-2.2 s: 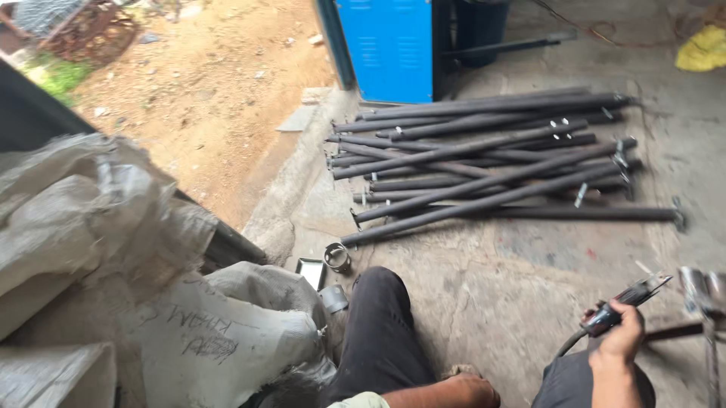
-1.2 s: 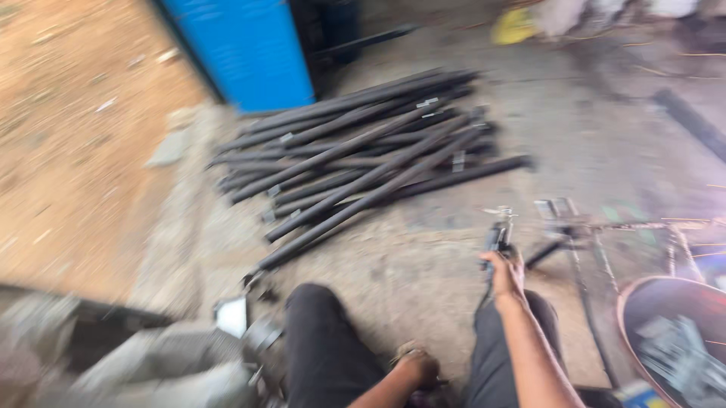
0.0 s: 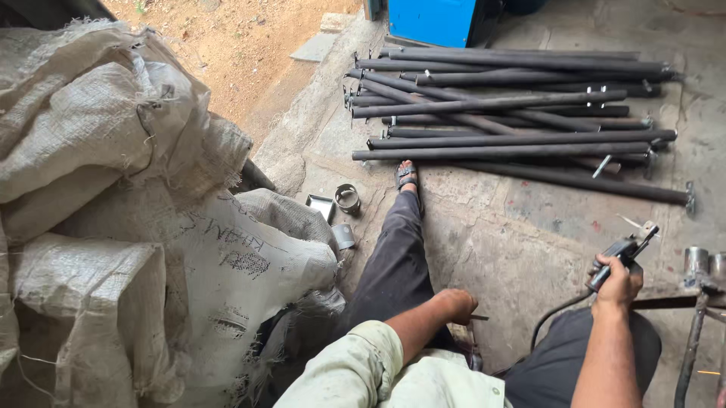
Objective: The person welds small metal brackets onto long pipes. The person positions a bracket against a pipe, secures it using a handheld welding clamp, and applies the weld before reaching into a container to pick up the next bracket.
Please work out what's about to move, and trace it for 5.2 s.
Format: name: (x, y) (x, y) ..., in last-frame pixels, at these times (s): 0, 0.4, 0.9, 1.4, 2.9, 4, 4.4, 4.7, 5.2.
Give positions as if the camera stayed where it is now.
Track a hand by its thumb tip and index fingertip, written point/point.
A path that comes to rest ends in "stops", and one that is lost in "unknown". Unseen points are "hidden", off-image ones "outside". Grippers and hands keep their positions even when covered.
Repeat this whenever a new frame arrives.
black welding electrode holder: (619, 256) (639, 265) (652, 275) (656, 274) (707, 351) (700, 347) (707, 350) (704, 348) (698, 345)
small silver metal bracket: (479, 317) (464, 306) (469, 308) (478, 311) (518, 265) (524, 278) stops
left hand: (464, 320)/(468, 313) (451, 310)/(455, 303) (455, 310)/(458, 306) (461, 313)/(465, 308) (516, 285)/(509, 277) (519, 296)/(511, 289) stops
right hand: (605, 256)/(614, 256) (624, 259)/(626, 260) (646, 262)/(644, 264) (649, 266)/(647, 265) (676, 345)/(680, 350) (670, 341)/(673, 346) (675, 341)/(681, 349) (670, 341)/(673, 349) (665, 339)/(665, 350)

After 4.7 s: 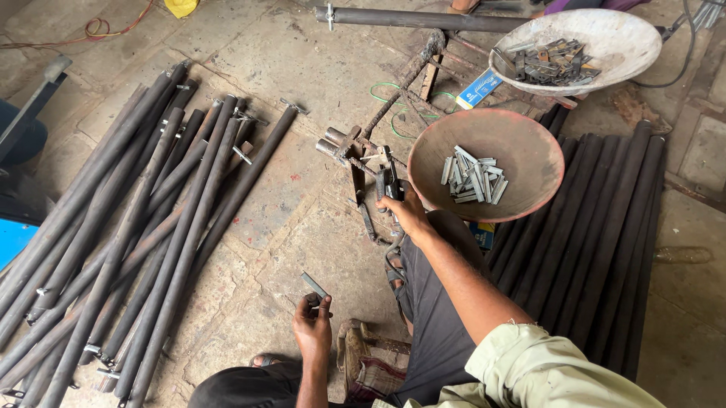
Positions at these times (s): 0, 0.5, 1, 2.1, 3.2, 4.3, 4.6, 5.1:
black welding electrode holder: (389, 181) (387, 183) (384, 182) (384, 184) (341, 199) stops
right hand: (380, 203)/(388, 198) (378, 205)/(389, 202) (376, 205)/(385, 203) (375, 206)/(385, 201) (332, 226)/(345, 207) stops

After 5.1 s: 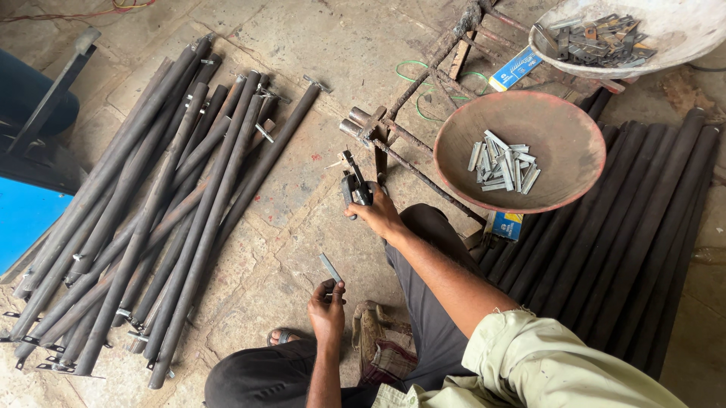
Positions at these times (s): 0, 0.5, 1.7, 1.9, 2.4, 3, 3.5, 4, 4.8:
black welding electrode holder: (357, 184) (358, 183) (350, 212) (360, 201) (379, 188) (376, 181) (360, 165) (366, 167) (366, 170)
small silver metal bracket: (331, 269) (332, 269) (333, 296) (335, 281) (341, 270) (344, 265) (343, 262) (346, 262) (343, 269)
left hand: (342, 283)/(339, 284) (342, 282)/(340, 283) (338, 308)/(334, 306) (340, 296)/(339, 290) (348, 282)/(344, 282) stops
right hand: (347, 211)/(359, 193) (348, 210)/(358, 196) (344, 223)/(351, 213) (354, 215)/(360, 212) (364, 198)/(373, 189) (367, 195)/(381, 180) (350, 190)/(361, 172) (353, 190)/(379, 164) (354, 195)/(381, 172)

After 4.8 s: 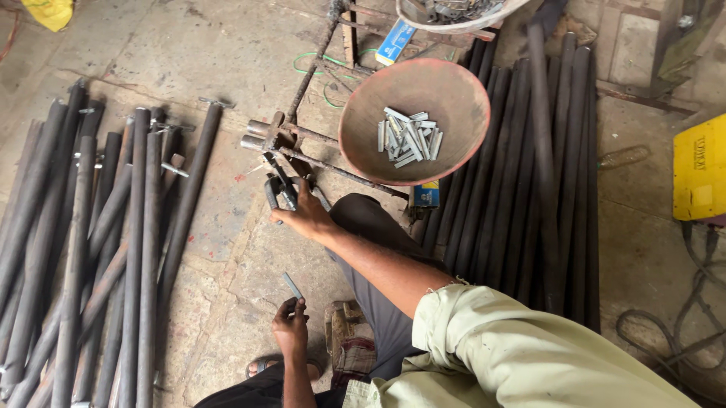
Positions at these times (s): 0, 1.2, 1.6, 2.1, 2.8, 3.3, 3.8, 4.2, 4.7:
black welding electrode holder: (281, 186) (270, 203) (257, 260) (290, 229) (329, 210) (333, 215) (322, 221) (315, 220) (313, 218)
small silver metal bracket: (293, 287) (232, 295) (175, 337) (208, 314) (250, 297) (257, 297) (263, 292) stops
left hand: (302, 299)/(297, 299) (249, 304)/(251, 301) (199, 337)/(203, 334) (227, 322)/(229, 317) (264, 308)/(267, 305) (269, 310)/(273, 309) (273, 308)/(277, 305) (275, 303)/(277, 299) (273, 300)/(277, 298)
right hand: (274, 217)/(299, 182) (270, 236)/(282, 193) (282, 287)/(266, 241) (289, 247)/(293, 227) (326, 211)/(328, 212) (330, 206)/(330, 212) (315, 221)/(317, 225) (305, 232)/(311, 232) (305, 230)/(317, 218)

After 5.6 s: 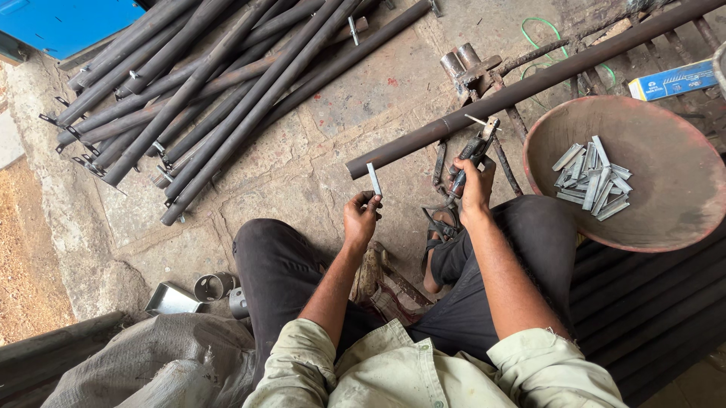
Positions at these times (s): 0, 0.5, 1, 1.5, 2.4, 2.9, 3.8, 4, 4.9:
black welding electrode holder: (473, 155) (473, 156) (454, 158) (405, 160) (369, 180) (363, 186) stops
small silver metal bracket: (374, 179) (373, 178) (352, 165) (336, 164) (338, 171) stops
left hand: (379, 196)/(381, 198) (379, 196)/(380, 198) (359, 182)/(361, 183) (343, 184)/(347, 186) stops
right hand: (459, 161)/(472, 158) (458, 161)/(471, 160) (440, 166)/(455, 160) (388, 175)/(405, 163) (358, 214)/(381, 169) (358, 217)/(372, 175) (358, 220)/(367, 177) stops

